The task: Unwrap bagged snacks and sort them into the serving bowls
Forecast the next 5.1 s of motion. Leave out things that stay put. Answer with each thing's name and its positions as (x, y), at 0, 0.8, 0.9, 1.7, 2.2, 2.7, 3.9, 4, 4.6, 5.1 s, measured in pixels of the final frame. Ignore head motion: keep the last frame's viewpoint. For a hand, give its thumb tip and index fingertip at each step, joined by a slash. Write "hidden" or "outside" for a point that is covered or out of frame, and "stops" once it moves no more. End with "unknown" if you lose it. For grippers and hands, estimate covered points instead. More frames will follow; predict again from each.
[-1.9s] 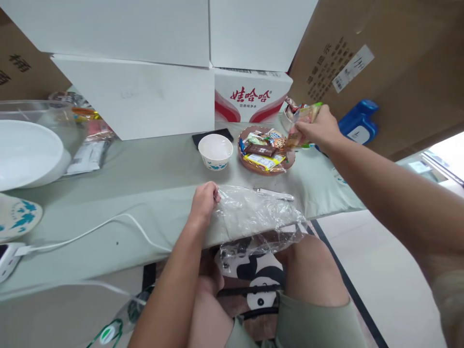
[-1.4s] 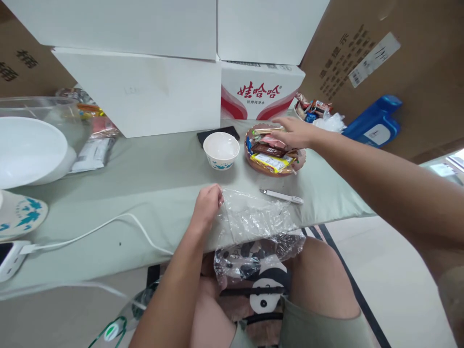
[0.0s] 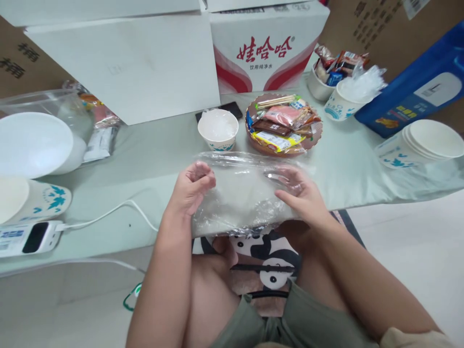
clear plastic wrap: (243, 191) (262, 198) (263, 196) (255, 192) (233, 180) (232, 187) (242, 184) (243, 187) (232, 179) (176, 143)
left hand: (217, 178)/(206, 171) (222, 186)/(214, 181) (216, 186)/(209, 185) (219, 178)/(209, 163) (159, 169)/(202, 155) (219, 181)/(219, 175) (228, 183)/(227, 178) (219, 180)/(222, 182) (234, 176)/(233, 172) (177, 142)/(171, 149)
right hand: (276, 189)/(278, 172) (302, 173)/(305, 181) (302, 171)/(307, 171) (286, 182)/(283, 170) (235, 172)/(252, 174) (248, 179)/(248, 177) (251, 177)/(254, 172) (260, 173)/(260, 173) (239, 188)/(236, 177) (261, 185)/(256, 180)

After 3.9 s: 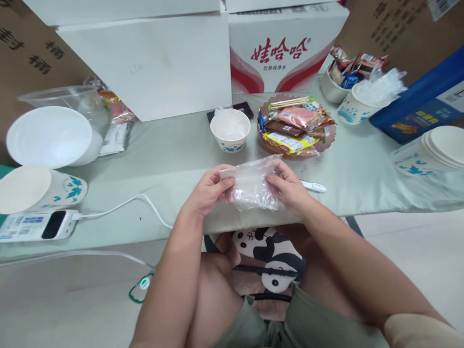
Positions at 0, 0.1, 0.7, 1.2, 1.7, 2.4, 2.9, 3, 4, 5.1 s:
clear plastic wrap: (252, 184) (254, 186) (243, 178) (190, 140) (212, 130) (238, 118) stops
paper bowl with blue leaf print: (231, 130) (231, 130) (231, 130) (231, 130) (231, 130) (231, 130) (231, 130) (231, 130) (232, 127) (279, 135)
leaf-print paper bowl stuffed with plastic: (360, 104) (360, 104) (360, 104) (360, 104) (360, 104) (360, 104) (363, 97) (360, 96) (359, 30) (359, 30)
left hand: (239, 182)/(238, 176) (231, 178)/(233, 180) (245, 175)/(243, 171) (191, 139)/(185, 145) (248, 142)/(234, 144) (245, 118)/(236, 104) (242, 139)/(229, 123) (243, 139)/(231, 122) (241, 136)/(232, 131) (277, 148)/(269, 149)
right hand: (262, 177)/(265, 172) (272, 173)/(271, 173) (250, 187)/(247, 175) (272, 185)/(268, 180) (306, 172)/(303, 169) (368, 144)/(379, 140) (352, 108)/(373, 103) (351, 105)/(370, 99) (329, 124)/(326, 115) unknown

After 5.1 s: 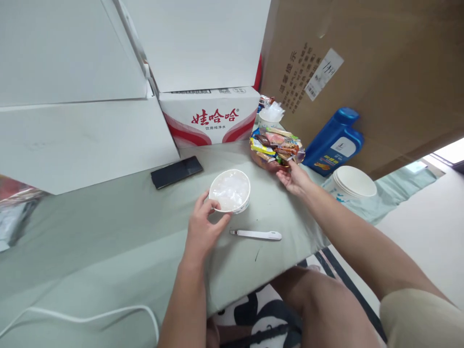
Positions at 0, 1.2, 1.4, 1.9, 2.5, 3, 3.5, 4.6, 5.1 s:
paper bowl with blue leaf print: (230, 193) (263, 176) (282, 161) (283, 150) (289, 150) stops
white plastic bowl: outside outside outside outside outside outside outside (243, 192) (243, 192)
bunch of white snack packets: (11, 224) (11, 224) (11, 224) (11, 224) (11, 224) (11, 224) (11, 224) (11, 224) (31, 243)
clear plastic wrap: hidden hidden hidden hidden outside outside outside outside (13, 251)
left hand: (228, 212)/(220, 214) (253, 223)/(254, 203) (250, 223)/(251, 204) (248, 223)/(249, 206) (206, 216)/(207, 204) outside outside (5, 307)/(11, 311) outside

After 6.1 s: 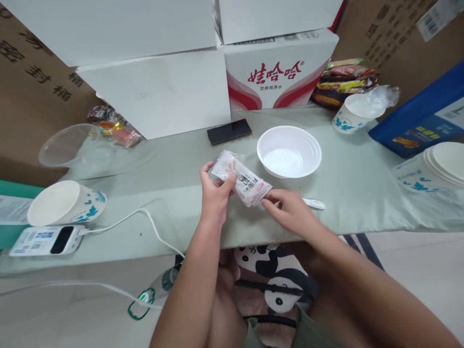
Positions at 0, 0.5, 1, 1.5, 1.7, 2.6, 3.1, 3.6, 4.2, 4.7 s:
bunch of white snack packets: (241, 179) (238, 178) (243, 184) (232, 184) (235, 184) (253, 192) (252, 191) (241, 194) (262, 190) hidden
clear plastic wrap: (241, 179) (238, 179) (243, 185) (236, 188) (238, 189) (249, 200) (243, 199) (231, 197) (242, 200) (251, 197)
white utility knife: (310, 203) (282, 189) (258, 191) (291, 189) (300, 196) stops
left hand: (238, 172)/(217, 164) (239, 180)/(224, 165) (235, 177)/(223, 170) (222, 180)/(211, 173) (228, 182)/(216, 170) (226, 185)/(227, 181) (221, 192)/(208, 175) (217, 183)/(213, 188) (225, 186)/(217, 175) (218, 181)/(210, 175)
right hand: (264, 200)/(261, 202) (284, 196)/(287, 204) (264, 200)/(267, 211) (295, 194)/(300, 201) (278, 201)/(277, 191) (265, 228)/(263, 231) (264, 206)/(264, 180) (252, 204)/(239, 183) (265, 197)/(254, 186) unknown

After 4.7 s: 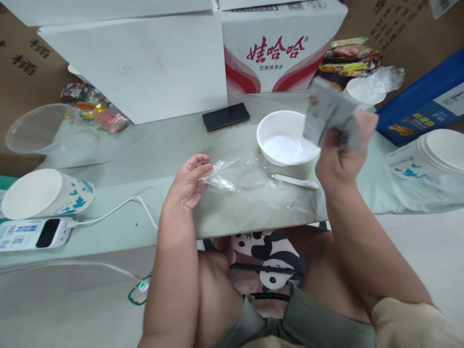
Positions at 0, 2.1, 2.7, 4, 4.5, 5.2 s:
clear plastic wrap: (250, 184) (188, 222) (227, 220) (265, 214) (264, 210) (261, 205)
paper bowl with blue leaf print: (47, 195) (88, 153) (224, 139) stops
left hand: (216, 168)/(206, 162) (177, 188)/(175, 189) (205, 195)/(202, 198) (234, 171)/(230, 176) (235, 172)/(229, 185) (236, 173)/(224, 168)

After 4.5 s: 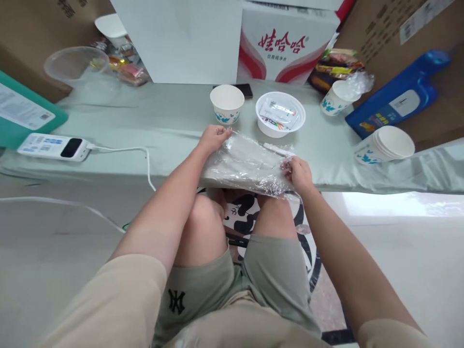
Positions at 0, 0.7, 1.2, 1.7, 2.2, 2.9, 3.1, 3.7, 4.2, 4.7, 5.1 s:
clear plastic wrap: (248, 166) (246, 161) (252, 169) (253, 166) (253, 165) (246, 184) (256, 198) (254, 219) (262, 218) (262, 214) (259, 212)
left hand: (231, 131)/(224, 139) (231, 130)/(222, 126) (232, 147)/(228, 141) (225, 143)/(224, 140) (227, 146)/(222, 143) (230, 142)/(233, 127) (237, 156)/(240, 152) (255, 206)/(257, 200) (252, 203)/(255, 204) (260, 202)/(256, 190) (260, 202)/(251, 197)
right hand: (286, 159)/(284, 167) (281, 166)/(280, 169) (291, 157)/(293, 158) (289, 161)/(294, 160) (288, 165)/(290, 170) (247, 191)/(247, 192) (258, 188)/(256, 187) (267, 206)/(261, 202) (286, 207)/(288, 195) (274, 205)/(281, 195) (273, 205)/(270, 208)

